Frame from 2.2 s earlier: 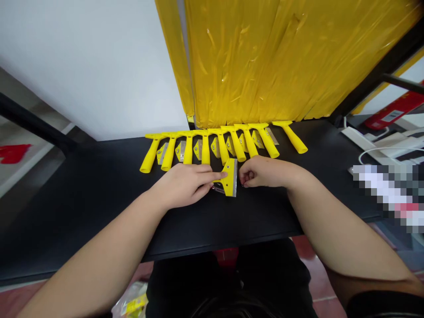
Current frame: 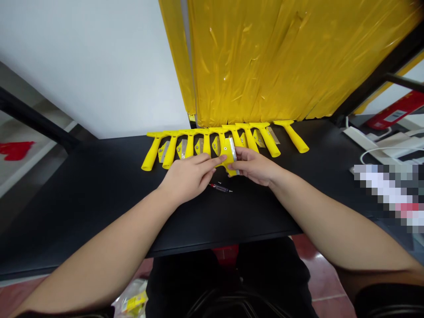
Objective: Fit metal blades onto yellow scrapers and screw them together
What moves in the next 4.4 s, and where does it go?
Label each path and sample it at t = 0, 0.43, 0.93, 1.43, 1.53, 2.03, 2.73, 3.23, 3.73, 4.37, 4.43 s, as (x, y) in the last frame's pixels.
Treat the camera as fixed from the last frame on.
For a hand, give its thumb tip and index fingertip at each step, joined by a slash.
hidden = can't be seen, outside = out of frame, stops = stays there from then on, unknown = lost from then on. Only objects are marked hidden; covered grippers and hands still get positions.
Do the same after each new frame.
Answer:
yellow scraper: (223, 163) (223, 163) (224, 165) (190, 167) (191, 168) (190, 169) (196, 176) (194, 174) (187, 167) stops
small screwdriver: (217, 186) (217, 186) (217, 186) (217, 186) (217, 186) (217, 186) (217, 186) (217, 186) (216, 181) (235, 144) (235, 145)
left hand: (213, 170)/(224, 158) (213, 173)/(226, 161) (213, 177)/(229, 174) (203, 159)/(208, 145) (202, 156)/(204, 141) (203, 156)/(198, 143) (212, 165)/(207, 150) (210, 164)/(205, 148) (201, 154)/(193, 141) (198, 152)/(188, 140) (198, 152)/(188, 140)
right hand: (226, 169)/(223, 157) (224, 165)/(230, 162) (225, 167)/(230, 165) (227, 181)/(220, 180) (224, 185)/(217, 186) (225, 164)/(223, 166) (225, 156)/(226, 156) (225, 153)/(234, 148) (222, 183)/(223, 183) (240, 149)/(241, 150) (239, 150)/(241, 150)

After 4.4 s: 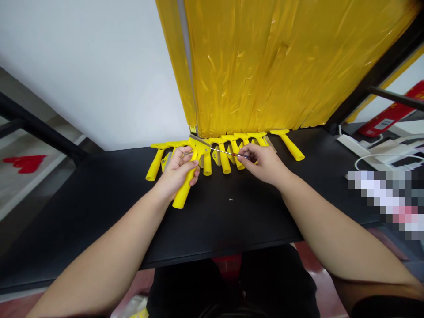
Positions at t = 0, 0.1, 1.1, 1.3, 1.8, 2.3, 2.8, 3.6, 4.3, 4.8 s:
small screwdriver: (233, 155) (234, 156) (231, 158) (233, 156) (233, 153) (234, 156) (233, 155) (234, 155) (233, 188) (232, 191)
left hand: (200, 163)/(190, 152) (200, 163)/(190, 152) (204, 169)/(196, 158) (205, 168)/(195, 157) (204, 167)/(195, 158) (204, 167)/(195, 158) (203, 166)/(195, 158) (205, 168)/(195, 158) (201, 163)/(192, 152) (206, 166)/(202, 154)
right hand: (238, 159)/(240, 159) (238, 160)/(239, 160) (233, 154)/(234, 161) (231, 158)/(236, 159) (236, 152)/(239, 159) (236, 152)/(238, 161) (234, 156)/(238, 160) (232, 154)/(241, 164) (235, 203)/(231, 200) (236, 198)/(234, 199)

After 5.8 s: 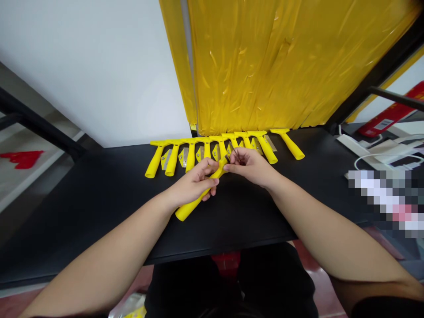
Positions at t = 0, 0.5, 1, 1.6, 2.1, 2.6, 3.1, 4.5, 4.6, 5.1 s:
yellow scraper: (205, 189) (198, 177) (198, 179) (198, 180) (198, 180) (195, 175) stops
left hand: (221, 181)/(218, 171) (208, 164)/(201, 153) (211, 166)/(202, 154) (211, 166)/(202, 155) (212, 166)/(202, 156) (208, 167)/(203, 153) (206, 166)/(202, 151) (205, 166)/(202, 154) (206, 167)/(204, 156) (207, 167)/(203, 158)
right hand: (222, 169)/(233, 164) (232, 161)/(227, 160) (232, 162)/(237, 160) (233, 162)/(239, 160) (234, 161)/(239, 160) (231, 159)/(236, 158) (231, 160)/(235, 158) (233, 157)/(238, 159) (235, 154)/(240, 163) (233, 157)/(237, 163)

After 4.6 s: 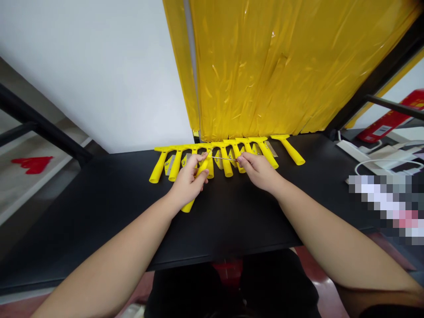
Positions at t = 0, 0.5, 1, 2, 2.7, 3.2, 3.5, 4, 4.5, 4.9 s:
yellow scraper: (197, 180) (197, 181) (194, 176) (216, 183) (278, 148) (278, 150) (278, 151) (279, 152) stops
small screwdriver: (235, 159) (235, 163) (235, 164) (227, 200) stops
left hand: (209, 173)/(206, 162) (210, 173)/(206, 163) (205, 173)/(204, 162) (217, 167)/(208, 162) (221, 184)/(218, 180) (222, 189)/(220, 186) (222, 189)/(220, 189) (223, 192)/(222, 191) stops
right hand: (237, 160)/(242, 168) (235, 163)/(238, 169) (231, 163)/(237, 173) (213, 197)/(214, 175) (273, 151)/(277, 147) unknown

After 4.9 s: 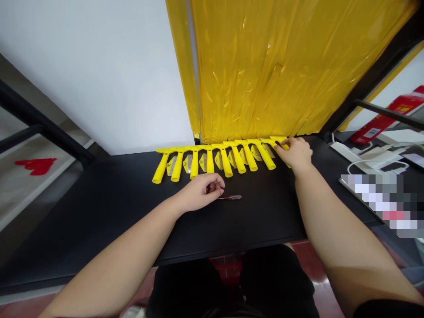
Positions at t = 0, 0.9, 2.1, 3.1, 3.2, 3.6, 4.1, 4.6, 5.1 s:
yellow scraper: (265, 155) (265, 155) (265, 155) (265, 155) (265, 155) (265, 155) (263, 154) (261, 148) (216, 178)
yellow scraper: (283, 141) (288, 148) (290, 147) (292, 149) (292, 149) (293, 150) stops
left hand: (223, 192)/(223, 191) (222, 192)/(222, 191) (222, 192)/(222, 192) (222, 192)/(222, 192) (222, 192)/(222, 192) (222, 192)/(222, 192) (222, 192)/(222, 192) (223, 192)/(223, 191) (217, 171)/(216, 174)
right hand: (274, 148)/(281, 147) (288, 153)/(288, 147) (289, 147)/(291, 147) unknown

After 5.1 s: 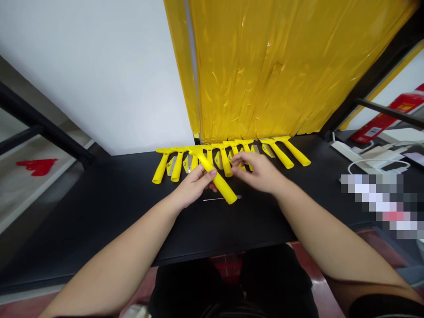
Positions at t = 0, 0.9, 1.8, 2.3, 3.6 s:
yellow scraper: (216, 178) (212, 180) (206, 180) (207, 181) (204, 183)
yellow clamp plate: (266, 150) (271, 164) (233, 191) (230, 189) (233, 188)
metal blade: (270, 150) (271, 160) (230, 187) (227, 186) (268, 183)
right hand: (236, 169)/(235, 164) (275, 170)/(274, 172) (242, 190)/(236, 186) (235, 190)/(231, 189) (265, 157)/(261, 156)

